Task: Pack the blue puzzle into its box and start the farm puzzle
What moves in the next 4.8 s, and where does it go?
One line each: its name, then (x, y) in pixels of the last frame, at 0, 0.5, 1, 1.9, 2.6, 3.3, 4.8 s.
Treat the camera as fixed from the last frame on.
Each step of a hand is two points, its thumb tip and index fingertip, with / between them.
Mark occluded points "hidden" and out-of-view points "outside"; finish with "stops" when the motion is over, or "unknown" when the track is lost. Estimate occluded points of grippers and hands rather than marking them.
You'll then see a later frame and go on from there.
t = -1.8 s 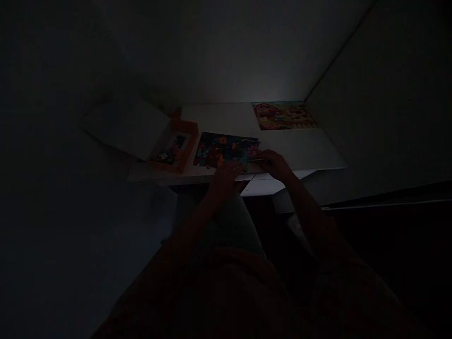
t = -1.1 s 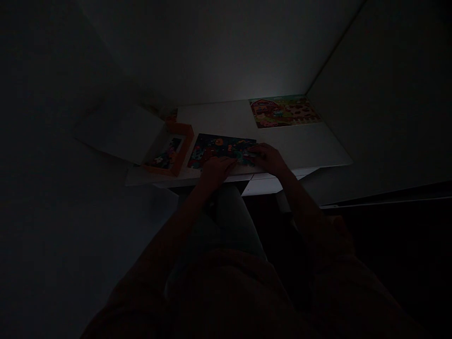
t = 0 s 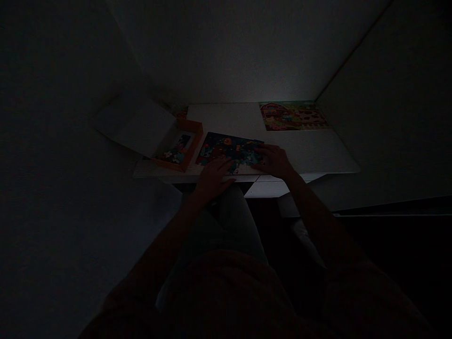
small orange-patterned jigsaw section: hidden hidden hidden (261, 154) (250, 126) hidden hidden
left hand: (232, 179)/(234, 163) (234, 167)/(236, 164) (239, 150)/(237, 148) (223, 175)/(225, 159) (235, 167)/(233, 153) (236, 167)/(235, 153) (234, 167)/(231, 152)
right hand: (250, 167)/(252, 151) (250, 166)/(252, 152) (250, 166)/(252, 150) (257, 156)/(252, 150) (245, 126)/(241, 126) (249, 141)/(254, 131) (260, 152)/(264, 146)

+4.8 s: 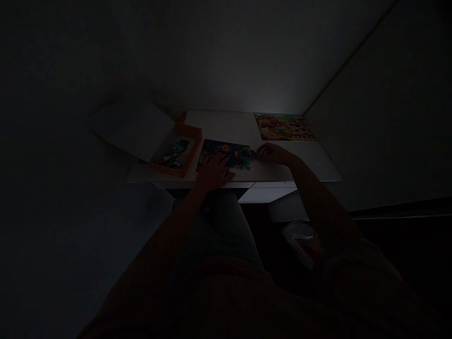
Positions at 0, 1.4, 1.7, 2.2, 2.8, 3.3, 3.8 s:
small blue jigsaw section: (254, 153) (242, 139) (196, 133) hidden hidden hidden hidden
right hand: (256, 160)/(259, 153) (238, 139)/(246, 141) (196, 133)/(202, 125) unknown

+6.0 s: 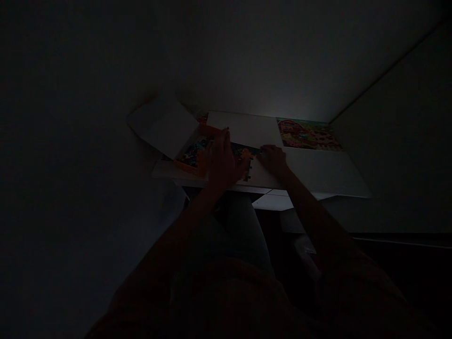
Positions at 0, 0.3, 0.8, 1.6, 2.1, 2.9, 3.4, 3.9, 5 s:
dark blue jigsaw piece: (258, 152) (257, 153) (262, 149) (261, 151) (223, 134) hidden hidden hidden hidden
left hand: (243, 156)/(226, 132) (218, 148)/(209, 135) (249, 158)/(247, 154) (231, 162)/(227, 153) (239, 184)/(243, 174) (213, 139)/(214, 134) (239, 188)/(237, 166) (229, 180)/(237, 174) (228, 187)/(234, 173)
right hand: (256, 154)/(258, 149) (252, 153)/(256, 150) (261, 150)/(263, 146) (260, 150)/(264, 148) (221, 131)/(227, 132) (244, 181)/(240, 163) (244, 178)/(242, 169) stops

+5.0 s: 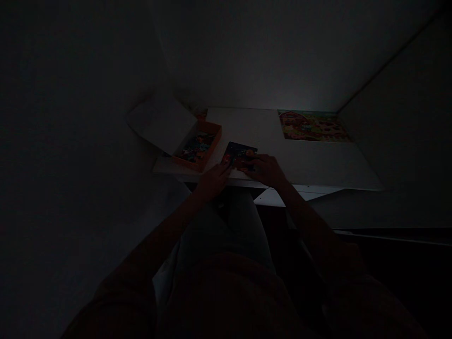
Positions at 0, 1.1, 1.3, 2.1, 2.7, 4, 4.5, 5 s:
blue jigsaw puzzle: (239, 157) (239, 157) (239, 157) (243, 163) (240, 162) (244, 166) (236, 163) (236, 163)
narrow strip of jigsaw pieces: hidden hidden hidden (242, 173) (243, 142) hidden hidden hidden
left hand: (228, 182)/(234, 168) (218, 162)/(227, 155) unknown
right hand: (245, 171)/(244, 165) (245, 174)/(242, 164) (244, 175)/(242, 163) (250, 178)/(242, 173) (247, 142)/(245, 142) (258, 176)/(249, 172) (241, 155)/(238, 149) (240, 152)/(238, 144)

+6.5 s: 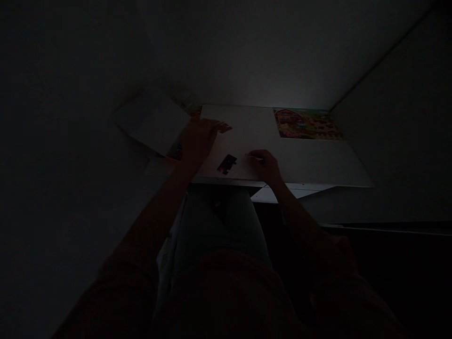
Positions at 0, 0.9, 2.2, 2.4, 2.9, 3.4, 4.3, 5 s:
blue jigsaw puzzle: (227, 165) (224, 168) (238, 174) (242, 172) hidden hidden hidden hidden
right hand: (250, 158)/(250, 156) (226, 184)/(221, 171) (245, 183)/(236, 182) (248, 173)/(241, 171) (205, 141)/(195, 136) (252, 155)/(250, 153) (250, 151)/(251, 150) (249, 151)/(249, 152)

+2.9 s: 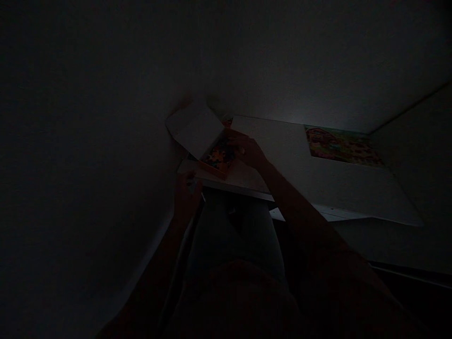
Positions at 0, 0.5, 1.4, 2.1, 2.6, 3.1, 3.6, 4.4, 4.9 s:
orange puzzle box with hinged lid: (221, 155) (223, 152) (226, 153) (223, 152) (204, 143) (213, 137) stops
clear plastic bag: hidden hidden (216, 110) (216, 110) (216, 110) (216, 110) (218, 112) (277, 133) (340, 115)
bunch of farm puzzle pieces: hidden hidden (213, 115) (213, 115) (213, 115) (213, 115) (234, 128) (267, 149) (268, 147)
left hand: (201, 180)/(193, 172) (206, 147)/(191, 138) (228, 178)/(214, 154) (219, 174)/(209, 154) (207, 166)/(190, 147) (233, 149)/(223, 127) (216, 104)/(217, 106) (277, 120)/(268, 119) (318, 102)/(313, 108)
right hand: (234, 149)/(226, 143) (280, 168)/(277, 166) (278, 164)/(278, 164) (277, 165)/(276, 165) (275, 164)/(274, 165) (269, 168)/(266, 165) (267, 168)/(264, 167) (265, 171)/(261, 165) (261, 168)/(266, 154)

